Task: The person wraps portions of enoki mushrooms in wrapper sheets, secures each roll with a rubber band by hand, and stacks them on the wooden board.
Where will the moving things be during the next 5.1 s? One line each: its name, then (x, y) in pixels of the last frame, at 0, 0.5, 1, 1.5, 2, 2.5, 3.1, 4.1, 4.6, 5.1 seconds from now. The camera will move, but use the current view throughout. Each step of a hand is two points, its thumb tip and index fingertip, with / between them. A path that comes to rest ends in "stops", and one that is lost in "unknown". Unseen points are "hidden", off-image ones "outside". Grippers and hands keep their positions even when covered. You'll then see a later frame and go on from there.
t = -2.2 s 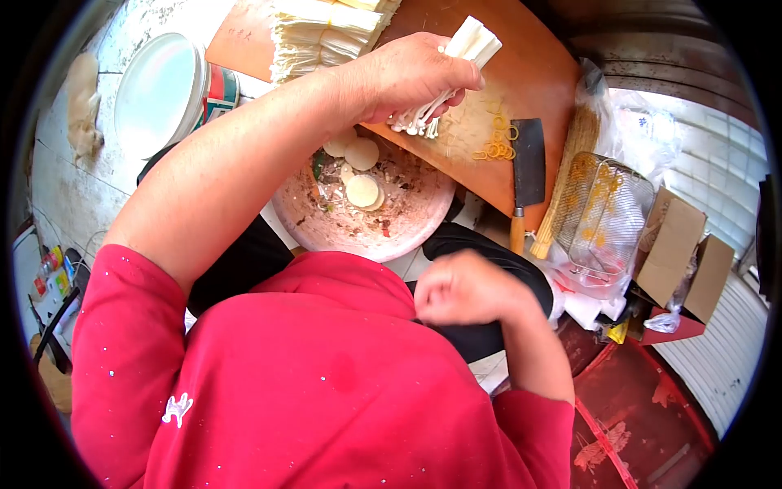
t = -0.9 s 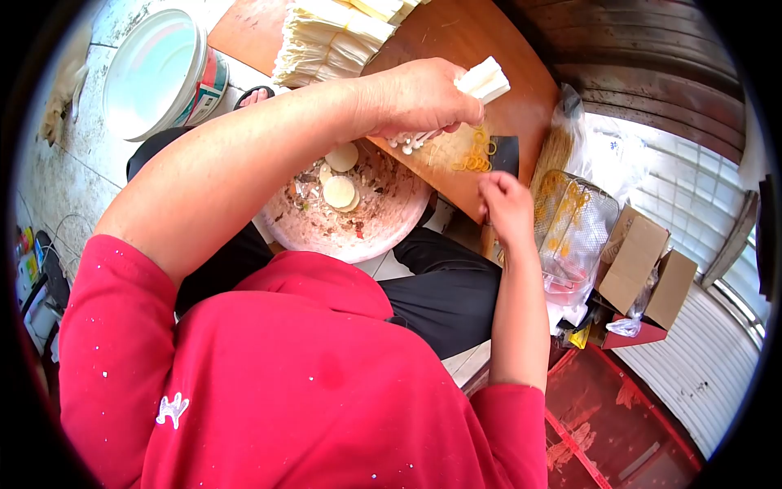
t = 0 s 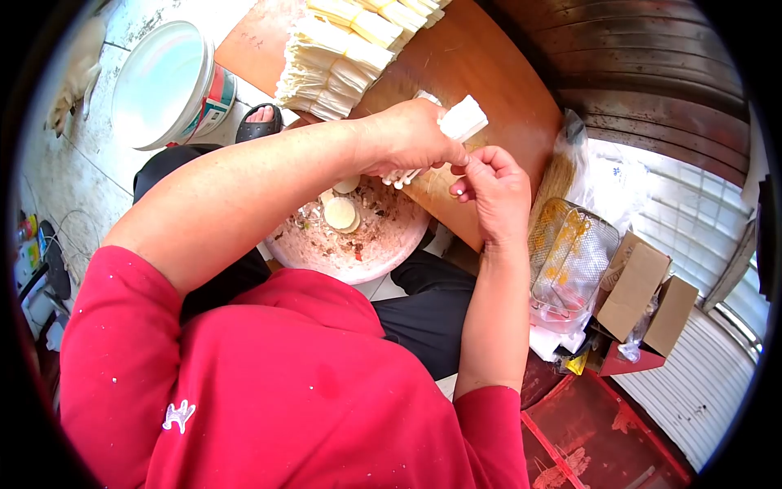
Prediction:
white enoki mushroom bundle: (447, 130) (445, 118) (438, 146) (441, 170) (455, 151) outside hidden hidden hidden hidden
white enoki mushroom bundle: (426, 99) (426, 99) (426, 99) (426, 99) (426, 99) (426, 99) (426, 99) (451, 125) (440, 130) (445, 103)
small white enoki mushroom bundle: hidden hidden hidden hidden hidden hidden hidden hidden (482, 145) (452, 161)
left hand: (464, 161)/(449, 153) (449, 145)/(446, 138) (439, 171)/(434, 141) (431, 190)/(431, 151) (436, 167)/(460, 125) outside (447, 111)/(465, 86) (458, 121)/(456, 110) (449, 141)/(444, 118) (432, 113)/(444, 95)
right hand: (465, 158)/(465, 162) (490, 156)/(477, 152) (460, 163)/(474, 130) (434, 175)/(439, 162) (454, 167)/(453, 141) (424, 199)/(425, 174) (443, 165)/(448, 151) (448, 138)/(456, 130) (462, 150)/(475, 146) (442, 166)/(455, 164)

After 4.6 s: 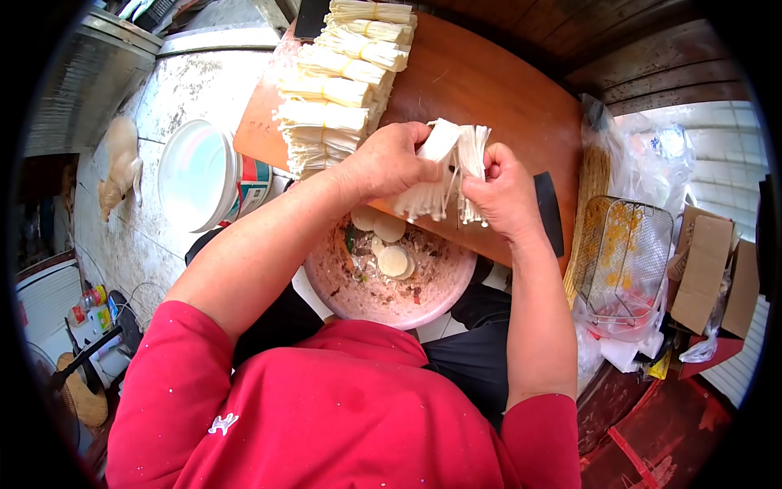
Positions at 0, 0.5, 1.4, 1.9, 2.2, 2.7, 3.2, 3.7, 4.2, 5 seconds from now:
white enoki mushroom bundle: (430, 169) (427, 140) (450, 181) (435, 204) (432, 168) (419, 162) (417, 165) (431, 195) (430, 189) (419, 224)
small white enoki mushroom bundle: (473, 171) (466, 192) (451, 207) stops
left hand: (442, 177)/(438, 154) (418, 155)/(429, 132) (436, 171)/(430, 143) (464, 212)/(470, 201) (455, 148)/(456, 146) (446, 156)/(438, 157) (440, 161)/(431, 165) (465, 203)/(461, 203) (463, 204)/(457, 208) (425, 233)/(435, 249)
right hand: (463, 181)/(477, 172) (463, 199)/(476, 193) (457, 172)/(466, 156) (459, 177)/(461, 166) (452, 174)/(452, 173) (471, 186)/(472, 189) (463, 192)/(472, 195) (459, 172)/(454, 158) (459, 169)/(450, 151) (451, 209)/(440, 184)

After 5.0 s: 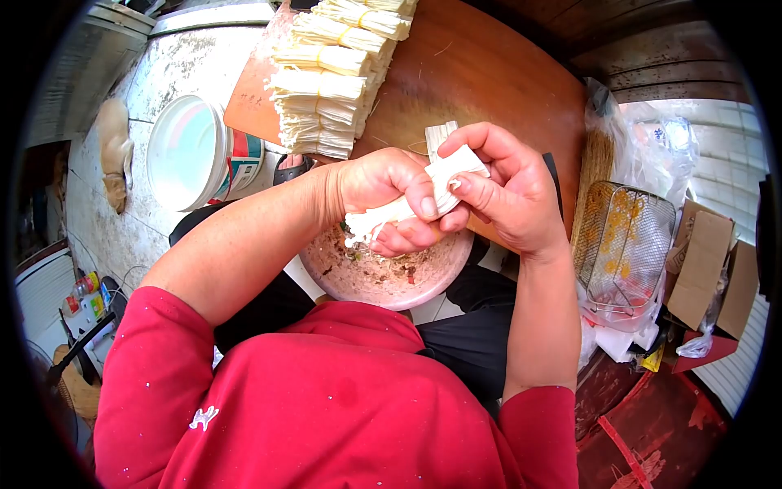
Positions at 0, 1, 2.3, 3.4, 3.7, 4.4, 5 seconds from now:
white enoki mushroom bundle: (425, 193) (450, 150) (440, 149) (448, 136) (441, 129) (456, 187) (457, 181)
yellow rubber band: hidden hidden (523, 177) (472, 158) (484, 163) hidden hidden
left hand: (428, 207)/(437, 226) (445, 175)/(449, 159) (465, 161)/(454, 162) (464, 151)/(460, 140) (454, 146)/(450, 136) (434, 222)/(437, 203) (440, 216)/(451, 162)
right hand: (456, 182)/(445, 154) (451, 154)/(456, 132) (523, 161)/(523, 162) (469, 168)/(468, 156) (500, 154)/(489, 152) (437, 194)/(442, 171) (435, 194)/(442, 169)

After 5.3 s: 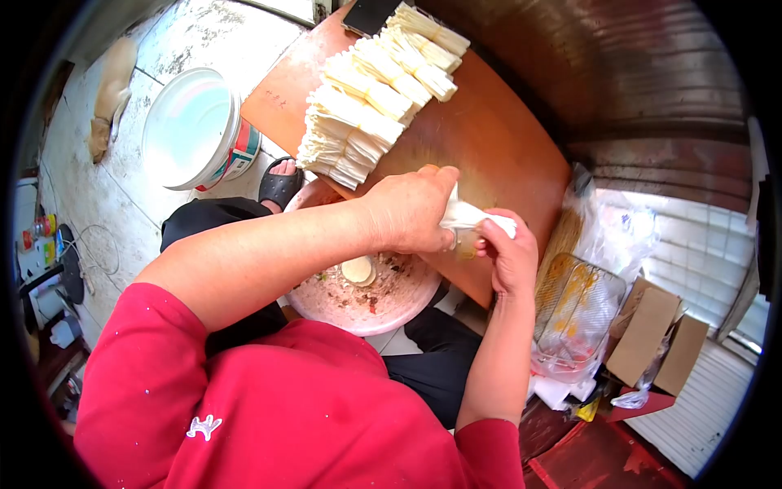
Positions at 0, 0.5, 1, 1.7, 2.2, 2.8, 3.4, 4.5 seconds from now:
white enoki mushroom bundle: (467, 216) (480, 57) (433, 34) (433, 34) (433, 34) hidden hidden hidden
small white enoki mushroom bundle: (452, 193) (452, 193) (452, 193) (437, 199) (453, 193) (440, 236) (450, 241) (456, 216)
left hand: (442, 229)/(446, 179) (401, 266)/(406, 243) (380, 268)/(393, 258) (393, 255)/(400, 241) (467, 204)/(456, 203) (480, 224)/(474, 237) (450, 262)/(447, 255) (473, 229)/(463, 231)
right hand: (481, 223)/(483, 214) (501, 64)/(488, 66) (465, 168)/(466, 171) (427, 204)/(442, 203) (434, 209)/(449, 199) (469, 236)/(475, 196) (463, 224)/(464, 219) (488, 240)/(492, 245)

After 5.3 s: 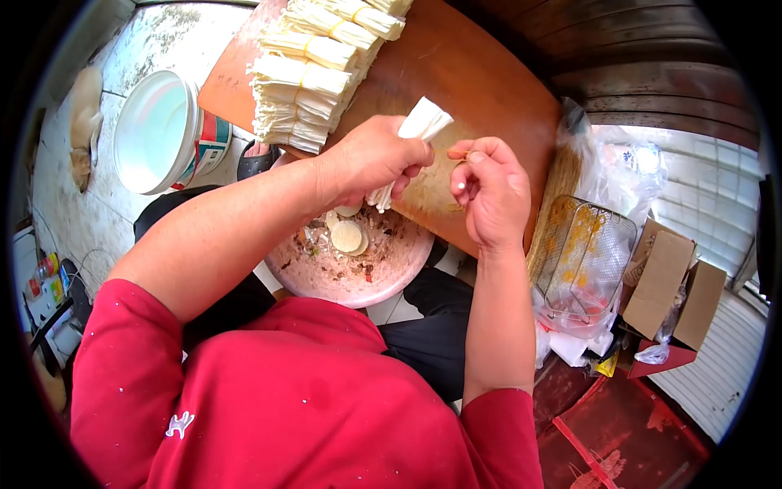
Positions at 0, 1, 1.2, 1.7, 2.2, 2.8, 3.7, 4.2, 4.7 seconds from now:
small white enoki mushroom bundle: (407, 147) (427, 180) (390, 198) (408, 148) (407, 159) (403, 149) (396, 135) (375, 132) (391, 129)
left hand: (430, 156)/(422, 158) (417, 205)/(421, 191) (368, 207)/(376, 196) (392, 167)/(393, 156) (389, 180)/(392, 166) unknown
right hand: (467, 151)/(462, 152) (415, 180)/(423, 155) (381, 213)/(385, 195) (485, 174)/(484, 175) (470, 178)/(473, 182) (474, 170)/(474, 167) (418, 148)/(426, 142) (419, 142)/(416, 146) (417, 156)/(417, 147)

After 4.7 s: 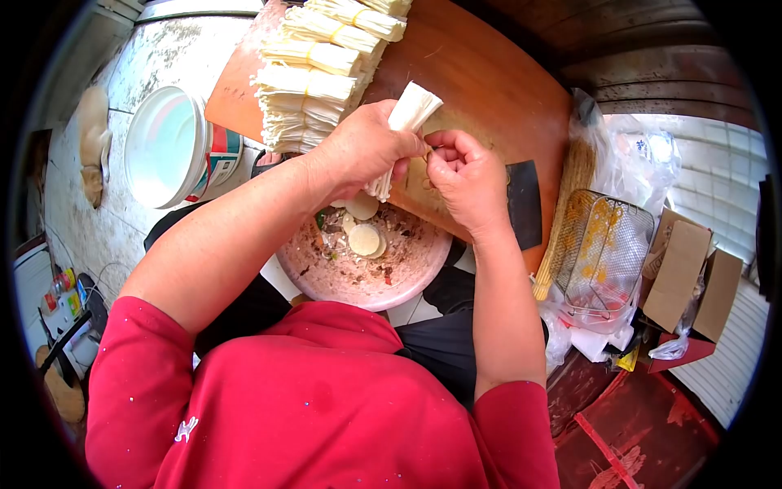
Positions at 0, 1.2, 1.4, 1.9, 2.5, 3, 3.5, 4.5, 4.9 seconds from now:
small white enoki mushroom bundle: (401, 132) (428, 163) (426, 171) (425, 180) (416, 144) (425, 146) (420, 166) (420, 189) (421, 207)
yellow rubber band: (430, 152) (450, 136) (448, 140) (445, 149) (441, 158) hidden hidden hidden hidden
left hand: (423, 146)/(417, 135) (426, 189)/(418, 162) (417, 190)/(411, 158) (408, 215)/(412, 196) (432, 174)/(436, 154) (442, 177)/(448, 150) (434, 198)/(449, 171) (409, 215)/(397, 195) (411, 233)/(412, 187)
right hand: (429, 158)/(429, 149) (433, 165)/(441, 130) (430, 182)/(436, 143) (415, 196)/(434, 135) (436, 183)/(456, 136) (426, 177)/(431, 158) (448, 164)/(440, 138) (407, 199)/(413, 172) (408, 219)/(403, 200)

